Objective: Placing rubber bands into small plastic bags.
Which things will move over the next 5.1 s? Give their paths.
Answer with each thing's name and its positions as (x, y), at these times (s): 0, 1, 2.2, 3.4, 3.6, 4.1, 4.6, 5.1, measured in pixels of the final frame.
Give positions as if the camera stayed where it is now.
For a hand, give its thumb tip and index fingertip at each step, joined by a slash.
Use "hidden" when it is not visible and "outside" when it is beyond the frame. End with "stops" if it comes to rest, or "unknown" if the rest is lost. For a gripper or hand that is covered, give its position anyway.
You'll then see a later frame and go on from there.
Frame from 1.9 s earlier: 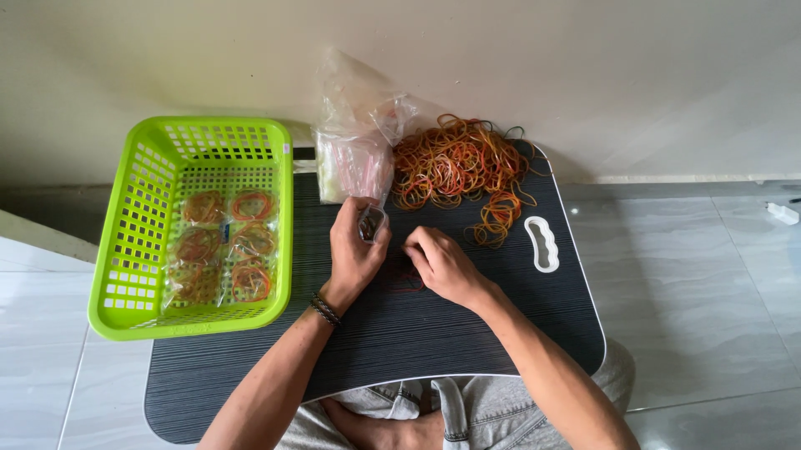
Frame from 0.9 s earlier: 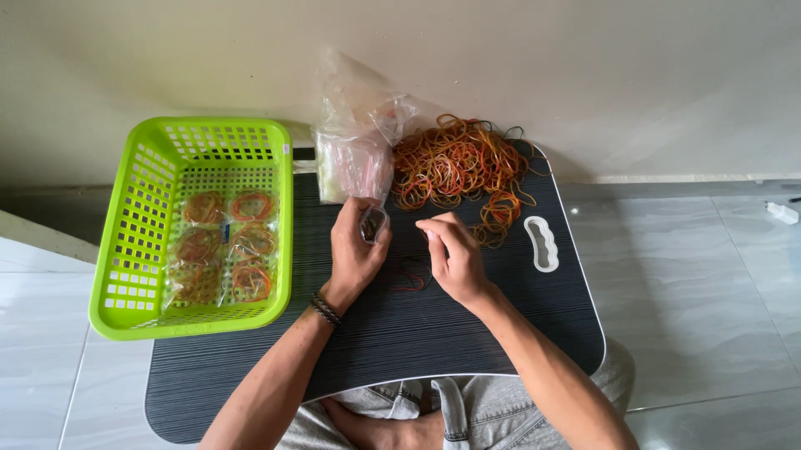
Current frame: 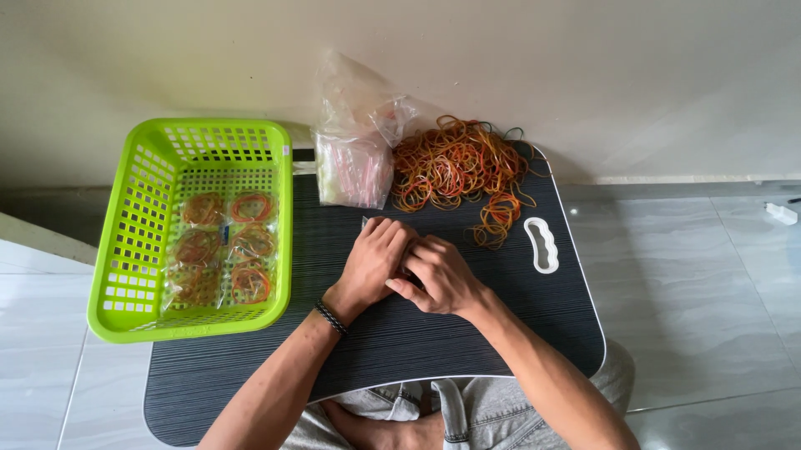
small clear zip bag with rubber bands: hidden (365, 221) (364, 221) (393, 248) (395, 255) (395, 240) (399, 255) (385, 230)
red rubber band: (404, 279) (404, 279) (404, 279) (393, 223) (401, 241) hidden hidden hidden
left hand: (410, 266)/(413, 239) (382, 215)/(368, 203) (380, 218)/(368, 202) (406, 246)/(402, 221) (404, 249)/(404, 223) (402, 245)/(398, 218) (407, 260)/(410, 231) (402, 230)/(390, 211)
right hand: (391, 283)/(405, 270) (393, 280)/(399, 267) (418, 255)/(405, 244) (415, 247)/(412, 243) (403, 255)/(398, 249) (408, 277)/(406, 258) (392, 281)/(396, 261) (425, 240)/(425, 222)

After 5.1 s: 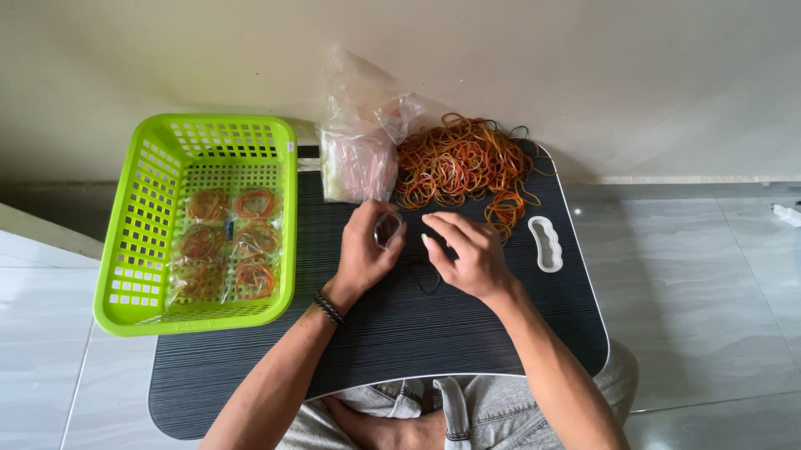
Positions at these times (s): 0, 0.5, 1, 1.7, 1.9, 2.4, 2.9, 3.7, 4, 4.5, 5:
small clear zip bag with rubber bands: (387, 229) (377, 223) (396, 242) (398, 241) (397, 241) (394, 242) (401, 257) (420, 258) (420, 254) (423, 251) (426, 243)
dark green rubber band: (427, 279) (417, 258) (408, 238) (404, 231) hidden hidden hidden hidden hidden hidden hidden
left hand: (403, 228)/(392, 209) (395, 220)/(383, 203) (403, 243)/(401, 216) (400, 251)/(404, 222) (411, 261)/(416, 241) (404, 245)/(401, 216) (415, 261)/(417, 229) (414, 238)/(415, 227) (421, 256)/(420, 251) (413, 232)/(416, 237) (409, 228)/(413, 235)
right hand: (427, 238)/(427, 221) (412, 261)/(413, 255) (420, 235)/(422, 229) (391, 275)/(393, 247) (382, 289)/(408, 280) (404, 270)/(401, 243) (396, 285)/(406, 264) (427, 225)/(427, 236) (427, 228)/(426, 236) (437, 219)/(433, 233) (437, 216)/(432, 223)

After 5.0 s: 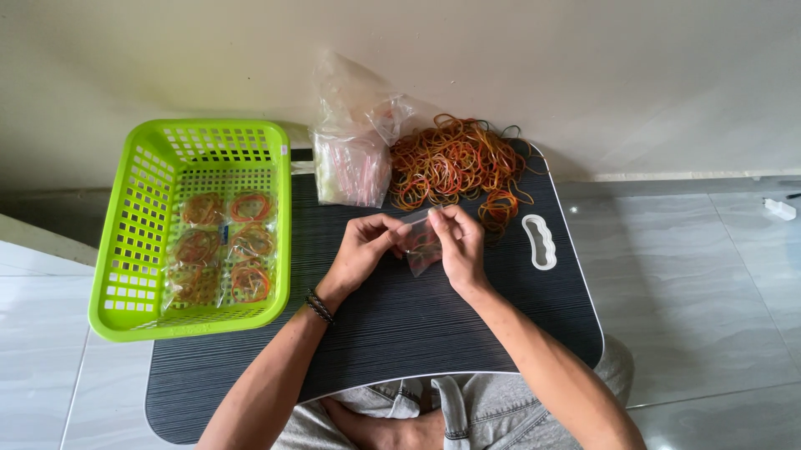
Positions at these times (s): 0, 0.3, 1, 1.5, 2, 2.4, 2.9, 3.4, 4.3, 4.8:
small clear zip bag with rubber bands: (421, 244) (418, 240) (412, 244) (415, 247) (412, 258) (411, 260) (409, 257) (406, 248) (415, 251) (415, 231)
left hand: (404, 229)/(408, 235) (398, 222)/(405, 229) (400, 225)/(405, 230) (402, 226)/(405, 235) (406, 233)/(411, 238) (408, 235)/(412, 240) (406, 233)/(409, 237) (400, 227)/(402, 233) (401, 226)/(401, 234) (368, 201)/(388, 207)
right hand: (432, 217)/(427, 224) (436, 213)/(431, 224) (422, 224)/(416, 220) (422, 223)/(416, 224) (418, 226)/(416, 229) (418, 226)/(416, 231) (419, 226)/(418, 233) (424, 221)/(418, 225) (429, 217)/(425, 225) (430, 211)/(431, 212)

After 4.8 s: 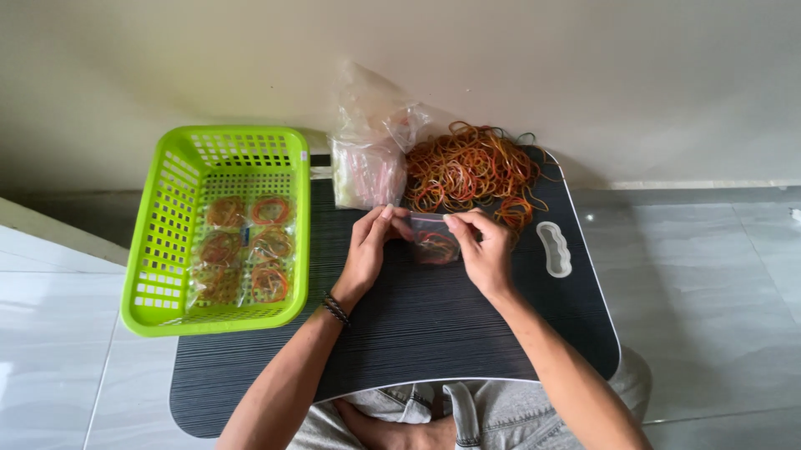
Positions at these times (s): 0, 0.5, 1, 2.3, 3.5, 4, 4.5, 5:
small clear zip bag with rubber bands: (433, 239) (275, 169) (240, 185) stops
small empty clear zip bag: hidden hidden hidden hidden (427, 97) (427, 232) stops
large clear bag of zip bags: (372, 154) (372, 154) (372, 154) (370, 157) (383, 150) (390, 147) stops
left hand: (387, 209)/(407, 214) (402, 221)/(413, 211) (415, 214)/(423, 211) (397, 216)/(407, 214) (406, 219)/(395, 175) (420, 249)/(418, 189) (421, 234)/(419, 224) (420, 235)/(414, 227)
right hand: (449, 219)/(449, 220) (292, 144)/(288, 142) (250, 157)/(257, 140) (388, 135)/(397, 129) (454, 95)/(448, 90) (444, 218)/(435, 214) (443, 232)/(462, 200) (439, 235)/(441, 224)

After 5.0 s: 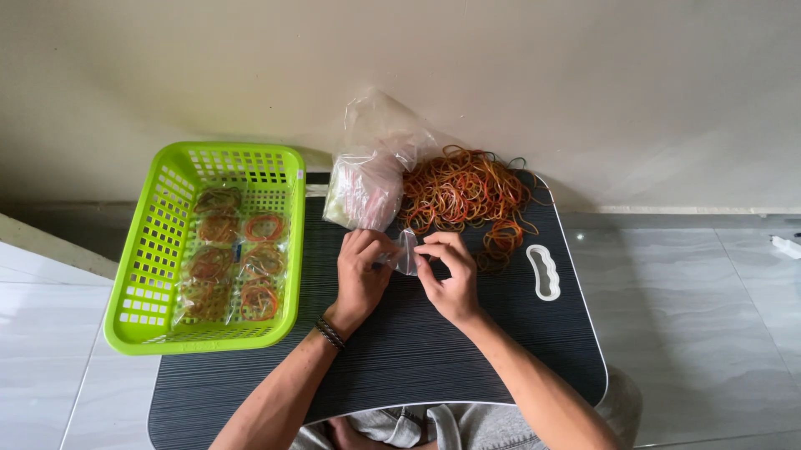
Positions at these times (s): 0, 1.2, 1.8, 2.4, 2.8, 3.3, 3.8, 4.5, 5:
small empty clear zip bag: (403, 252) (409, 236) (418, 225) (417, 232) (407, 239) (413, 230) (415, 225) (399, 237) (387, 246)
left hand: (398, 258)/(392, 250) (388, 236)/(380, 213) (388, 232)/(390, 249) (381, 228)/(392, 238) (381, 228)/(387, 243) (379, 224)/(384, 222) (360, 221)/(365, 216) (403, 258)/(407, 231) (402, 253)/(390, 223)
right hand: (418, 258)/(419, 248) (424, 247)/(421, 241) (445, 237)/(441, 228) (447, 237)/(441, 229) (429, 243)/(421, 241) (435, 240)/(428, 232) (441, 238)/(437, 221) (398, 272)/(394, 264) (408, 266)/(403, 251)

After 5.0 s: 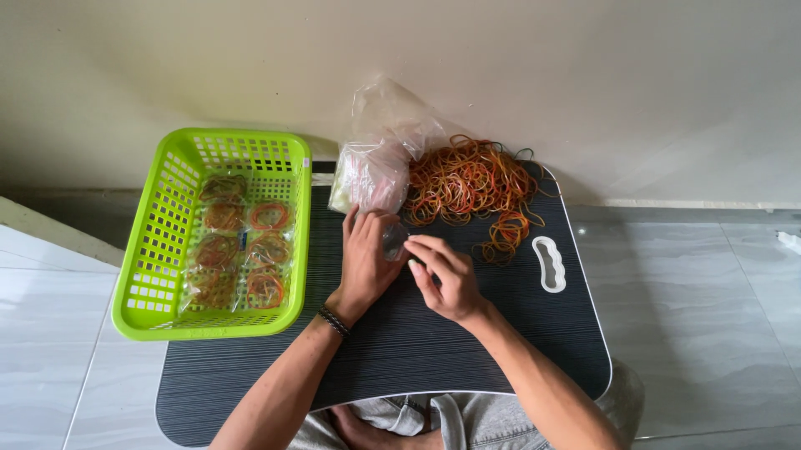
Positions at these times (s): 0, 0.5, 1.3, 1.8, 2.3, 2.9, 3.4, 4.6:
small empty clear zip bag: (393, 240) (373, 231) stops
brown rubber band: hidden (481, 253) (439, 245) (404, 281) stops
orange-yellow rubber band: hidden hidden hidden hidden (489, 263) (481, 259) (411, 277) (408, 286)
left hand: (408, 247)/(397, 217) (392, 230)/(377, 213) stops
right hand: (414, 260)/(409, 245) (485, 223)/(487, 219) (447, 241)/(445, 239) (426, 258)/(428, 249) (493, 250)/(487, 238) (477, 252)/(481, 248) (412, 266)/(413, 264) (524, 215)/(524, 216)

